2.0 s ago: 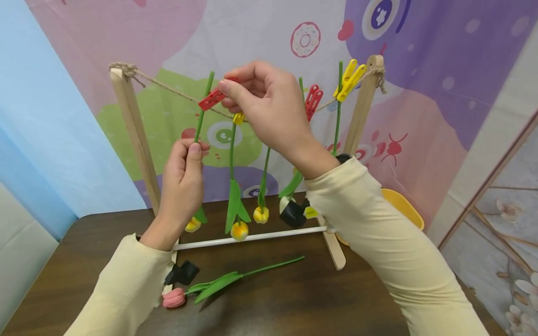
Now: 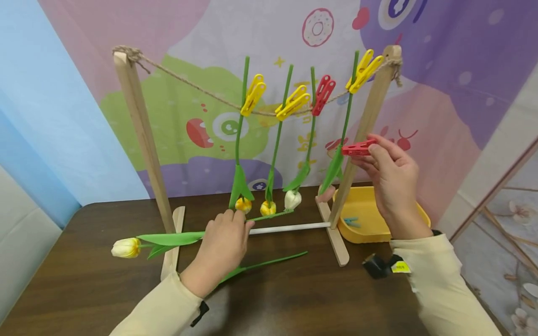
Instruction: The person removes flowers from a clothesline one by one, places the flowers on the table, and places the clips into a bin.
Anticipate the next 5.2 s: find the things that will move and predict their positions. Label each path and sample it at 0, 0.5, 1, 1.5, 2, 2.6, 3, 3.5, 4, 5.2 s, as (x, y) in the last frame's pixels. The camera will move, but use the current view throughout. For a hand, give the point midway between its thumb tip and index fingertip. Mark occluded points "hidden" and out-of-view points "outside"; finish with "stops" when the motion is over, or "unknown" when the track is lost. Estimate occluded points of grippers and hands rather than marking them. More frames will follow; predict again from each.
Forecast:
red clothespin: (358, 148) (371, 168) (375, 182) (367, 195) (360, 198) (353, 200) (350, 204) (348, 209) (347, 211) hidden
pale yellow tulip: (198, 235) (208, 241) (222, 245) (228, 246) (231, 248) (230, 250) (231, 254) (229, 259) stops
left hand: (245, 225) (251, 231) (259, 236) (264, 237) (264, 239) (262, 243) (262, 248) (259, 254) stops
right hand: (360, 139) (370, 162) (373, 177) (367, 187) (358, 192) (350, 195) (347, 199) (343, 204) (340, 206) unknown

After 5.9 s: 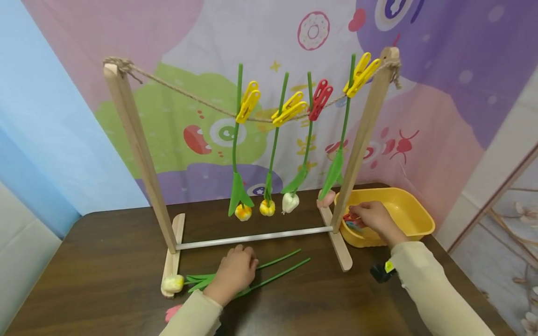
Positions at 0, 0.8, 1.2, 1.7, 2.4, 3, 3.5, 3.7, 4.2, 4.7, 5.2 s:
left hand: (254, 257) (235, 230) (226, 214) (225, 194) (227, 166) (228, 152) (233, 149) (235, 147) (239, 147) stops
right hand: (343, 209) (319, 217) (304, 208) (290, 178) (281, 131) (271, 104) (259, 93) (253, 91) (249, 88) (251, 94) (252, 99)

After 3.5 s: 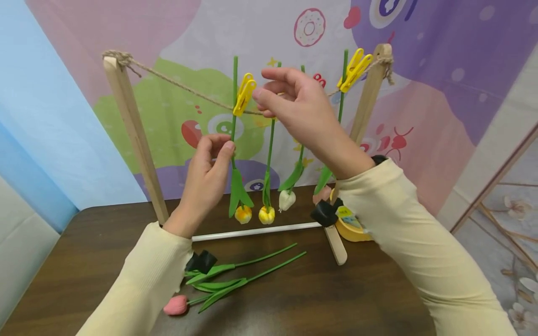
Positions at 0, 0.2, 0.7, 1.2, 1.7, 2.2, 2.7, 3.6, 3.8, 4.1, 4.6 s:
yellow-orange tulip: (233, 147) (233, 147) (235, 149) (232, 148) (231, 149) (228, 151) (217, 152) (209, 209) (208, 223) (211, 243) (217, 270)
yellow clothespin: (245, 94) (244, 95) (243, 96) (246, 98) (245, 101) (247, 103) (254, 86) (297, 104) (311, 115) (334, 134) (372, 157)
left hand: (230, 143) (232, 141) (236, 141) (235, 141) (237, 141) (237, 138) (227, 145) (240, 199) (245, 212) (248, 228) (255, 252)
right hand: (255, 87) (249, 85) (246, 83) (248, 89) (249, 93) (252, 95) (264, 78) (305, 99) (318, 111) (338, 128) (372, 153)

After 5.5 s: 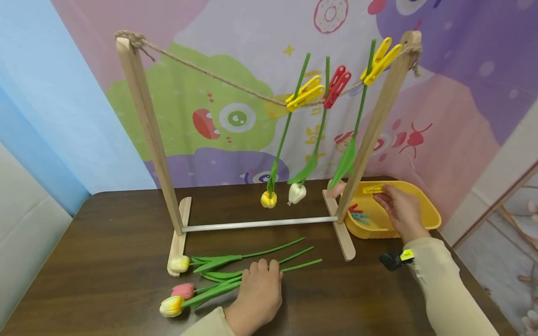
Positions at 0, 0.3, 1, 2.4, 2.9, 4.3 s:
yellow clothespin: (374, 189) (367, 192) (358, 196) hidden hidden hidden
right hand: (374, 184) (368, 187) (356, 191) (347, 195) (346, 196) (347, 200)

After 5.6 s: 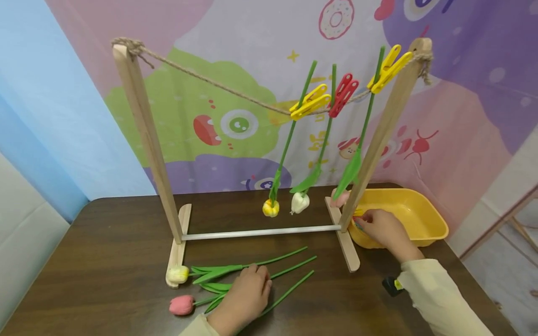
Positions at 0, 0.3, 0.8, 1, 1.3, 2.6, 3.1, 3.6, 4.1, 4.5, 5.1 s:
left hand: (269, 277) (269, 270) (264, 253) (262, 248) (261, 244) (258, 224) (258, 218) (258, 209) (259, 196) (262, 186) (267, 175)
right hand: (351, 222) (343, 229) (329, 227) (324, 224) (320, 220) (312, 196) (316, 190) (318, 180) (317, 172) (316, 165) (317, 148)

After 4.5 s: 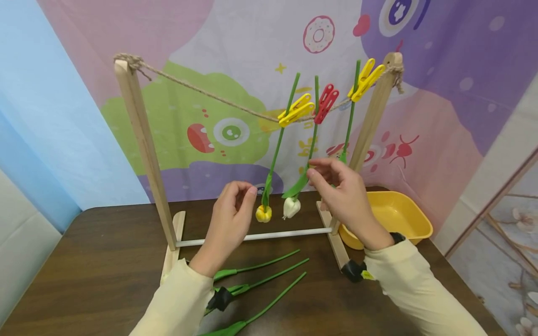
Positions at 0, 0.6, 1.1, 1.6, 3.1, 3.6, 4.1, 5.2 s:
left hand: (254, 190) (258, 179) (262, 169) (265, 161) (276, 152) (274, 152) (276, 152) (282, 145)
right hand: (304, 168) (305, 152) (304, 144) (308, 127) (303, 104) (303, 104) (303, 102) (303, 111)

